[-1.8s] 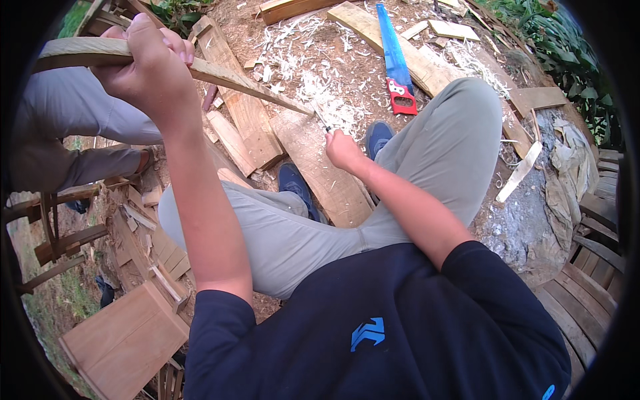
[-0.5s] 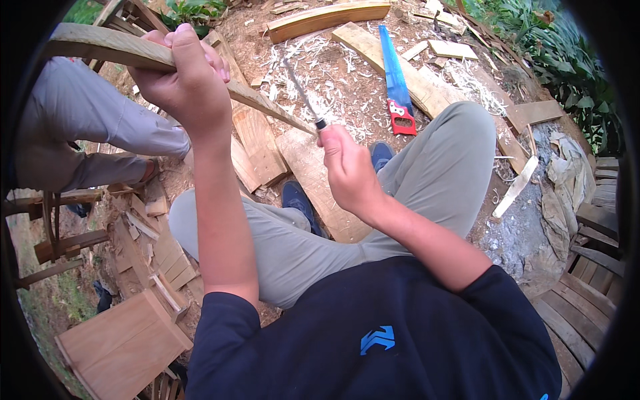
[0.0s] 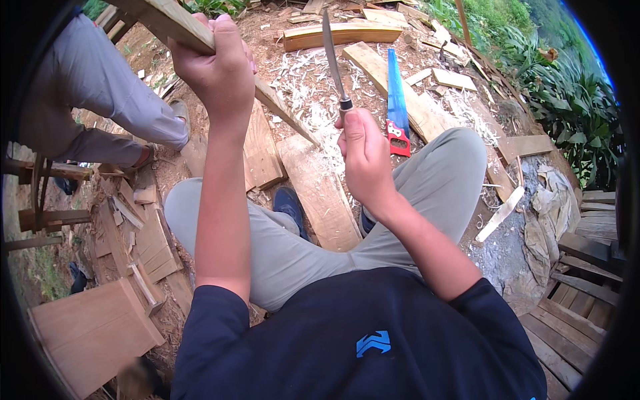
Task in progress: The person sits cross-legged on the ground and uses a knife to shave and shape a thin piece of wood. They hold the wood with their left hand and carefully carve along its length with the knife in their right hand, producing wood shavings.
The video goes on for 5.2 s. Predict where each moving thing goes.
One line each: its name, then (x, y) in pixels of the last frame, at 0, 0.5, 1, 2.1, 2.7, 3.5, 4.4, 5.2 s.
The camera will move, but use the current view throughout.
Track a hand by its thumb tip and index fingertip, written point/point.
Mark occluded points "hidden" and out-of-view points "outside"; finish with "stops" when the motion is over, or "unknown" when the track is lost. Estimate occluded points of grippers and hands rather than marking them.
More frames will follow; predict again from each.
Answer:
long curved wooden slat: (264, 92) (266, 98) (262, 101) (268, 103) (270, 104) (281, 104) (291, 103) (282, 104)
curved knife with wooden handle: (343, 97) (329, 103) (316, 112) (324, 122) (316, 136) (321, 130) (355, 98) (322, 145)
left hand: (229, 16)/(212, 29) (235, 16)/(214, 28) (225, 20)/(209, 32) (228, 22)/(218, 27) (233, 14)/(214, 22) (252, 26)/(248, 36) (264, 10)/(244, 17) (239, 14)/(229, 11)
right hand: (345, 120)/(338, 133) (338, 115)/(334, 139) (326, 119)/(330, 146) (331, 130)/(332, 152) (321, 147)/(335, 157) (330, 138)/(332, 162) (352, 117)/(352, 123) (325, 151)/(337, 154)

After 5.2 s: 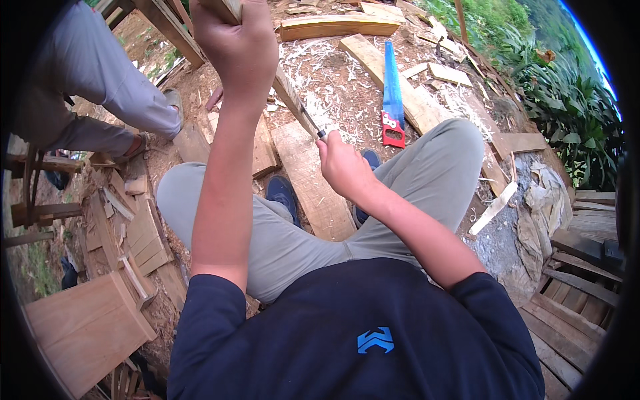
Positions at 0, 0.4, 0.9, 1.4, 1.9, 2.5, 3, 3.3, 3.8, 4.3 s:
long curved wooden slat: (282, 85) (272, 78) (267, 82) (265, 80) (255, 78) (252, 81) (254, 83) (251, 82) (245, 83) (254, 84)
curved knife with wooden handle: (319, 131) (317, 117) (312, 124) (331, 91) (321, 98) (312, 112) (309, 120) (323, 86) (309, 120) (336, 149)
left hand: outside outside outside outside (213, 1)/(206, 0) (208, 3)/(201, 8) (208, 4)/(202, 8) (208, 5)/(202, 13) (202, 6)/(198, 14) (215, 2)/(208, 7)
right hand: (321, 136)/(333, 140) (324, 122)/(330, 142) (315, 136)/(328, 143) (327, 109)/(333, 115) (323, 103)/(328, 120) (324, 114)/(325, 136) (312, 129)/(325, 130) (323, 92)/(327, 108) (318, 123)/(322, 143) (337, 154)/(350, 155)

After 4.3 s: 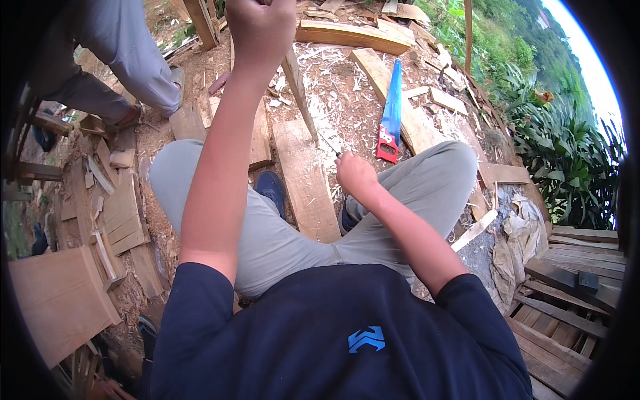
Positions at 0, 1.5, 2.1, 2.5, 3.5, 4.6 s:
curved knife with wooden handle: (336, 152) (321, 130) (322, 132) (325, 110) (318, 132) (330, 88)
right hand: (337, 157)/(348, 160) (321, 141)/(332, 146) (323, 145)/(333, 151) (326, 117)/(334, 127) (319, 139)/(331, 145) (329, 108)/(339, 115)

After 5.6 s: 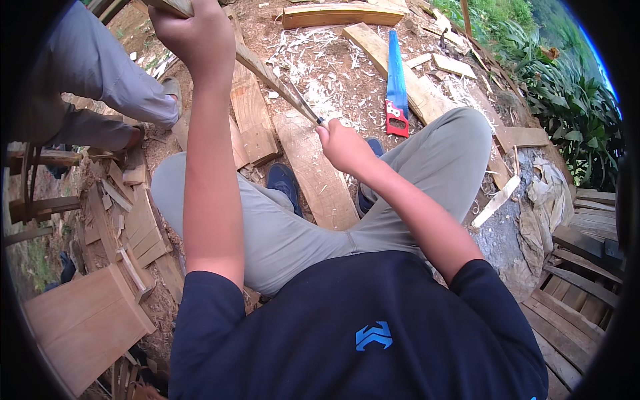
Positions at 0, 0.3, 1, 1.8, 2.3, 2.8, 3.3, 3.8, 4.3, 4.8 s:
long curved wooden slat: (248, 59) (261, 65) (275, 76) (281, 78) (289, 54) (297, 45) (283, 53) (275, 57) (266, 55) (271, 59)
curved knife with wooden handle: (317, 118) (337, 55) (328, 95) (353, 92) (328, 120) (331, 116) (330, 130) (350, 74) (330, 119) (330, 140)
right hand: (319, 128)/(330, 134) (329, 78)/(337, 84) (347, 94)/(333, 109) (357, 106)/(357, 116) (335, 131)/(342, 125) (337, 127)/(339, 135) (335, 147)/(344, 147) (346, 102)/(349, 100) (342, 124)/(334, 140) (331, 155)/(343, 155)

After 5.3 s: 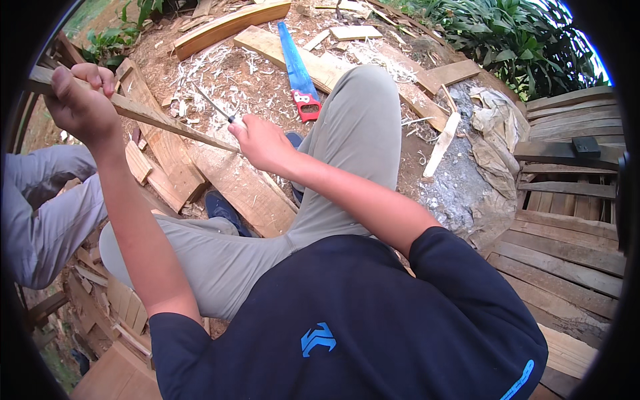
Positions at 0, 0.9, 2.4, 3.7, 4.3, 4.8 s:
curved knife with wooden handle: (228, 117) (248, 101) (230, 124) (225, 119) (229, 127) (258, 141)
left hand: (56, 69)/(84, 76) (59, 65)/(80, 66) (59, 68)/(73, 73) (52, 77)/(73, 75) (55, 74)/(72, 77) (46, 90)/(69, 81)
right hand: (233, 126)/(243, 127) (241, 126)/(249, 123) (235, 137)/(246, 135) (229, 145)/(239, 139) (231, 135)/(239, 145) (260, 150)/(271, 147)

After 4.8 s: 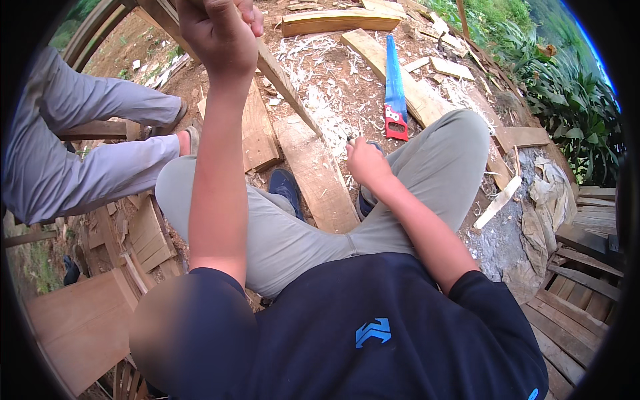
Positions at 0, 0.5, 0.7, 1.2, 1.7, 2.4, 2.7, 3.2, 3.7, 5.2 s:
curved knife with wooden handle: (349, 140) (329, 135) (328, 134) (330, 138) (350, 89) (343, 116) (329, 119) (327, 140) (325, 136) (335, 140)
left hand: outside outside outside outside outside outside outside/(207, 2) outside outside/(207, 1) outside
right hand: (349, 150)/(358, 150) (333, 144)/(343, 148) (332, 139)/(332, 155) (333, 149)/(345, 148) (348, 110)/(345, 119) (336, 133)/(345, 137) (330, 140)/(340, 141) (331, 147)/(340, 149) (329, 147)/(339, 144) (336, 150)/(346, 154)

